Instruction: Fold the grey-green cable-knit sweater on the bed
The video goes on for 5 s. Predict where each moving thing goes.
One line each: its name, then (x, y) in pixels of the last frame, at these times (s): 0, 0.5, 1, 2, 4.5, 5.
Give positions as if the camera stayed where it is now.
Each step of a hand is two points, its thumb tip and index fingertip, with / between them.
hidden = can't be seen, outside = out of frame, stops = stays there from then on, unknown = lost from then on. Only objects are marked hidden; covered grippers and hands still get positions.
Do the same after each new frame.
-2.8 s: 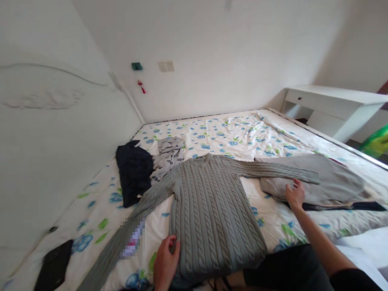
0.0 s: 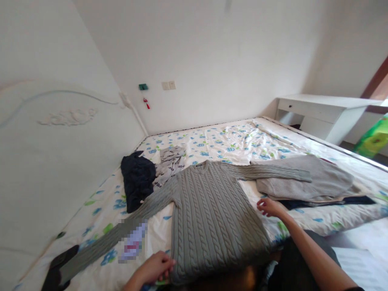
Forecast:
left hand: (178, 260)/(167, 272) (184, 198)/(185, 194) (179, 211)/(182, 204) (173, 208)/(178, 198) (158, 216)/(159, 210) (89, 254)/(92, 250)
right hand: (254, 207)/(257, 206) (285, 171)/(287, 172) (253, 147)/(255, 141) unknown

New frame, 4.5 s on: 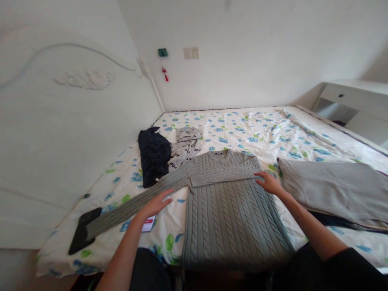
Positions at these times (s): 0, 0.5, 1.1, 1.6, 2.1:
left hand: (173, 199)/(174, 192) (109, 222)/(112, 218) (217, 145)/(218, 138) (189, 190)/(192, 185) (190, 189)/(194, 180)
right hand: (257, 181)/(254, 176) (243, 190)/(241, 188) (250, 183)/(248, 181) (253, 164)/(254, 162) (252, 159)/(250, 157)

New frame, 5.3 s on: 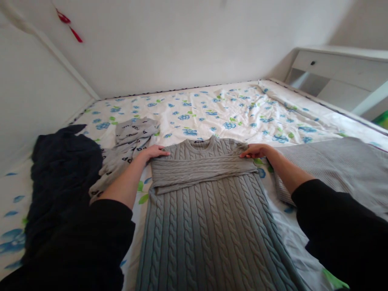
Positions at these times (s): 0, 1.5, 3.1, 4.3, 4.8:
grey-green cable-knit sweater: (207, 206) (213, 284) (213, 263) (214, 273) (212, 264)
left hand: (172, 152)/(167, 151) (148, 259)/(153, 233) outside outside (141, 286)/outside
right hand: (241, 152)/(245, 151) (269, 224)/(265, 211) (293, 261)/(308, 274) outside unknown

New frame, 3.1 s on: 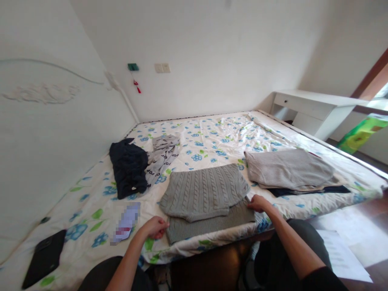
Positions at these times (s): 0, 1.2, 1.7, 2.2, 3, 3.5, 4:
left hand: (174, 226)/(162, 228) (184, 228)/(176, 232) (176, 199)/(171, 206) (172, 209)/(166, 215) (174, 184)/(171, 191) (173, 186)/(171, 183) (179, 230)/(188, 220)
right hand: (250, 206)/(255, 208) (234, 214)/(240, 218) unknown

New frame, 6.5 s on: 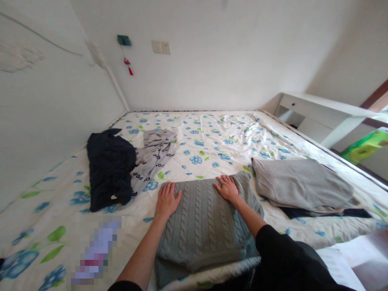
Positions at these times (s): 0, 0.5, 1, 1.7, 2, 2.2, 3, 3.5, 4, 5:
grey-green cable-knit sweater: (205, 222) (205, 222) (205, 222) (205, 222) (205, 222) (205, 222) (213, 222) stops
left hand: (179, 191)/(174, 183) (181, 191)/(177, 182) (179, 209)/(177, 196) (182, 221)/(181, 205) (201, 239)/(202, 220) (185, 239)/(186, 221) (183, 263)/(192, 259) (175, 257)/(182, 253) (164, 232)/(158, 241) (174, 236)/(165, 245)
right hand: (214, 184)/(217, 177) (237, 180)/(241, 173) (217, 199)/(218, 186) (237, 204)/(240, 192) (226, 222)/(226, 207) (248, 217)/(249, 203) (245, 252)/(241, 248) (250, 245)/(246, 243) (254, 207)/(257, 208) (255, 215)/(261, 222)

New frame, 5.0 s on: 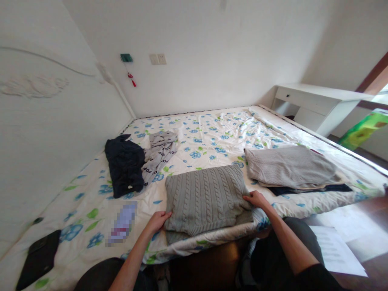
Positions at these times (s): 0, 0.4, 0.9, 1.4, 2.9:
left hand: (176, 209)/(170, 218) (176, 231)/(172, 230) (161, 218)/(160, 216) (166, 186)/(168, 176) (171, 177)/(168, 179)
right hand: (244, 196)/(249, 201) (247, 219)/(255, 217) (258, 206)/(256, 203) (241, 170)/(241, 170) (234, 170)/(237, 171)

